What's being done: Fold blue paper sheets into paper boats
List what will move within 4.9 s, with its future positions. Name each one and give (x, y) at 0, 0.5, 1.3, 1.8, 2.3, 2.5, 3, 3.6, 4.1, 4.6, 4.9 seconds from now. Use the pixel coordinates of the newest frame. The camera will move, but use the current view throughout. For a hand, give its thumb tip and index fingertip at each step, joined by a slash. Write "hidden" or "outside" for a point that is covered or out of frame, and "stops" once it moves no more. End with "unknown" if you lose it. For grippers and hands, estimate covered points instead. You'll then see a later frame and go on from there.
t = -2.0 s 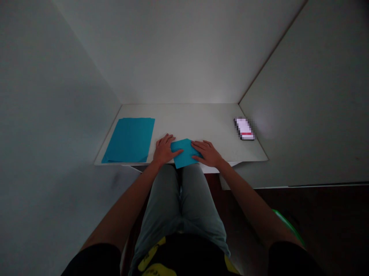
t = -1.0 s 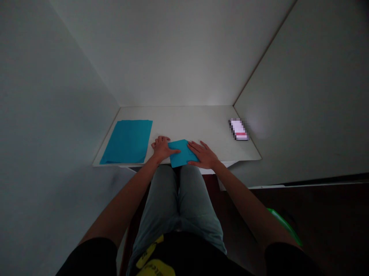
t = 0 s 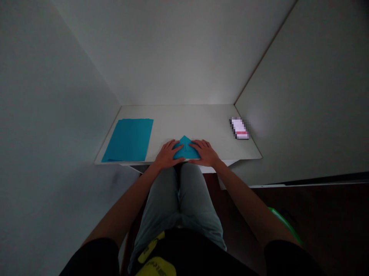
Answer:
blue folded paper boat: (186, 150) (184, 149) (186, 150) (184, 150) (189, 146) (187, 147) (187, 156) (188, 158) (189, 153) (188, 158) (188, 157)
left hand: (184, 159)/(184, 146) (179, 157)/(180, 146) (176, 146)/(176, 142) (177, 164)/(179, 152) (174, 141)/(172, 144) (174, 143)/(171, 140) (171, 162)/(174, 153) (173, 158)/(172, 147) (174, 153)/(174, 144) (173, 161)/(177, 155) (174, 156)/(175, 155)
right hand: (189, 161)/(188, 144) (189, 158)/(189, 145) (195, 147)/(191, 140) (195, 161)/(191, 149) (202, 140)/(203, 141) (198, 142)/(201, 137) (199, 161)/(194, 151) (199, 155)/(197, 145) (200, 150)/(199, 141) (202, 161)/(198, 153) (202, 157)/(201, 155)

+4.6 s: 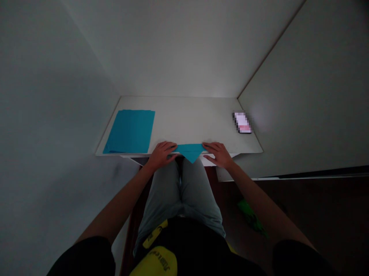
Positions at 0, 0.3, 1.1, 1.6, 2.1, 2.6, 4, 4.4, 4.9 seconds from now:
blue folded paper boat: (191, 151) (190, 150) (188, 136) (188, 134) (193, 136) (195, 134) (187, 141) (187, 141) (187, 148)
left hand: (176, 154)/(179, 148) (177, 149)/(178, 148) (179, 142)/(179, 140) (177, 141)/(180, 138) (185, 141)/(189, 134) (186, 140)/(190, 134) (179, 142)/(180, 140) (180, 137)/(180, 131) (180, 156)/(185, 146)
right hand: (204, 154)/(200, 147) (205, 150)/(204, 149) (198, 142)/(198, 139) (198, 140)/(199, 136) (196, 141)/(199, 135) (196, 138)/(205, 127) (195, 142)/(194, 140) (195, 139)/(192, 133) (193, 158)/(190, 146)

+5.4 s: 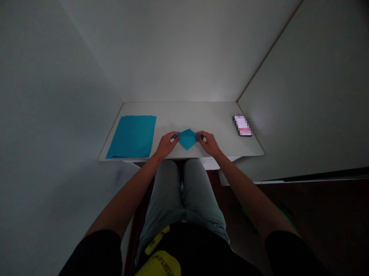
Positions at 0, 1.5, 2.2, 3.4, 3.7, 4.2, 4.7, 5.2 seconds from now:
blue folded paper boat: (187, 139) (188, 120) (189, 114) (189, 111) (189, 113) (189, 116) (190, 113) (189, 106)
left hand: (179, 138)/(181, 135) (184, 115)/(185, 119) (187, 111)/(188, 110) (185, 110)/(186, 105) (185, 110)/(189, 109) (186, 111)/(186, 110) (186, 109)/(185, 111) (176, 104)/(175, 108)
right hand: (196, 137)/(193, 136) (190, 122)/(190, 120) (189, 116)/(188, 105) (192, 110)/(191, 106) (193, 108)/(191, 110) (191, 110)/(190, 111) (193, 108)/(194, 111) (200, 104)/(201, 106)

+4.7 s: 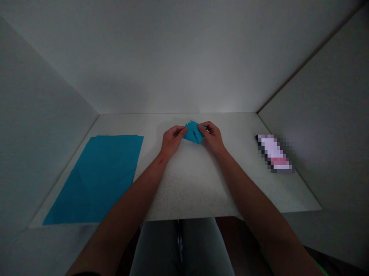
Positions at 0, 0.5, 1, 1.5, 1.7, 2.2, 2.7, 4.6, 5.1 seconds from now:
blue folded paper boat: (193, 133) (191, 122) (190, 129) (188, 128) (188, 127) (185, 128) (179, 131) (244, 121) (244, 121)
left hand: (187, 128)/(186, 129) (171, 120)/(170, 124) (187, 128)/(185, 130) (170, 119)/(174, 124) (166, 118)/(171, 122) (157, 118)/(168, 121) (153, 118)/(163, 119) unknown
right hand: (198, 125)/(199, 129) (208, 120)/(209, 122) (194, 132)/(199, 130) (207, 120)/(202, 134) (210, 119)/(202, 128) (207, 121)/(197, 127) (193, 134)/(191, 129) (218, 132)/(216, 131) (217, 133)/(217, 133)

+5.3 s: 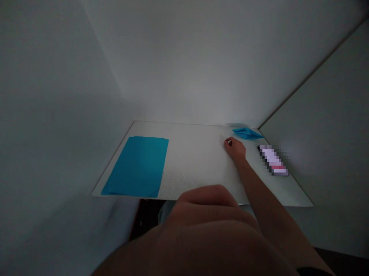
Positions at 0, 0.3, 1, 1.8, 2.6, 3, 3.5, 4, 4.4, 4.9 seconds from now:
blue paper sheet: (140, 165) (140, 165) (139, 165) (209, 151) (204, 163) (205, 161) (206, 155) (207, 153) (205, 155) (202, 153)
right hand: (226, 142)/(226, 143) (226, 142)/(226, 142) (225, 142)/(226, 142) (228, 138)/(226, 139) (219, 140)/(218, 136) (223, 137)/(220, 139) (225, 137)/(224, 137) (231, 136)/(223, 142) (211, 150)/(210, 144) (210, 150)/(213, 141)

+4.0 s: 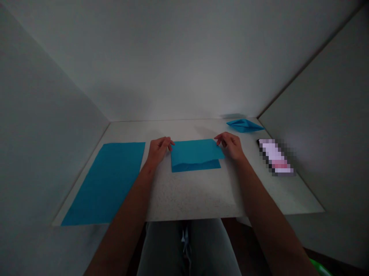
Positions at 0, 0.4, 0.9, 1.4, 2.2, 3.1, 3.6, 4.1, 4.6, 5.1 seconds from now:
left hand: (170, 137)/(173, 145) (190, 158)/(189, 145) (188, 152)/(179, 138) (188, 154)/(179, 144) (192, 145)/(192, 135) (190, 156)/(183, 136) (188, 154)/(179, 136) (184, 150)/(177, 133) (191, 156)/(192, 147) (191, 155)/(191, 145)
right hand: (222, 133)/(215, 140) (200, 151)/(199, 143) (200, 150)/(204, 138) (200, 150)/(203, 140) (218, 133)/(193, 133) (208, 145)/(212, 144) (206, 149)/(213, 145) (206, 145)/(209, 137) (203, 148)/(199, 147) (202, 154)/(205, 147)

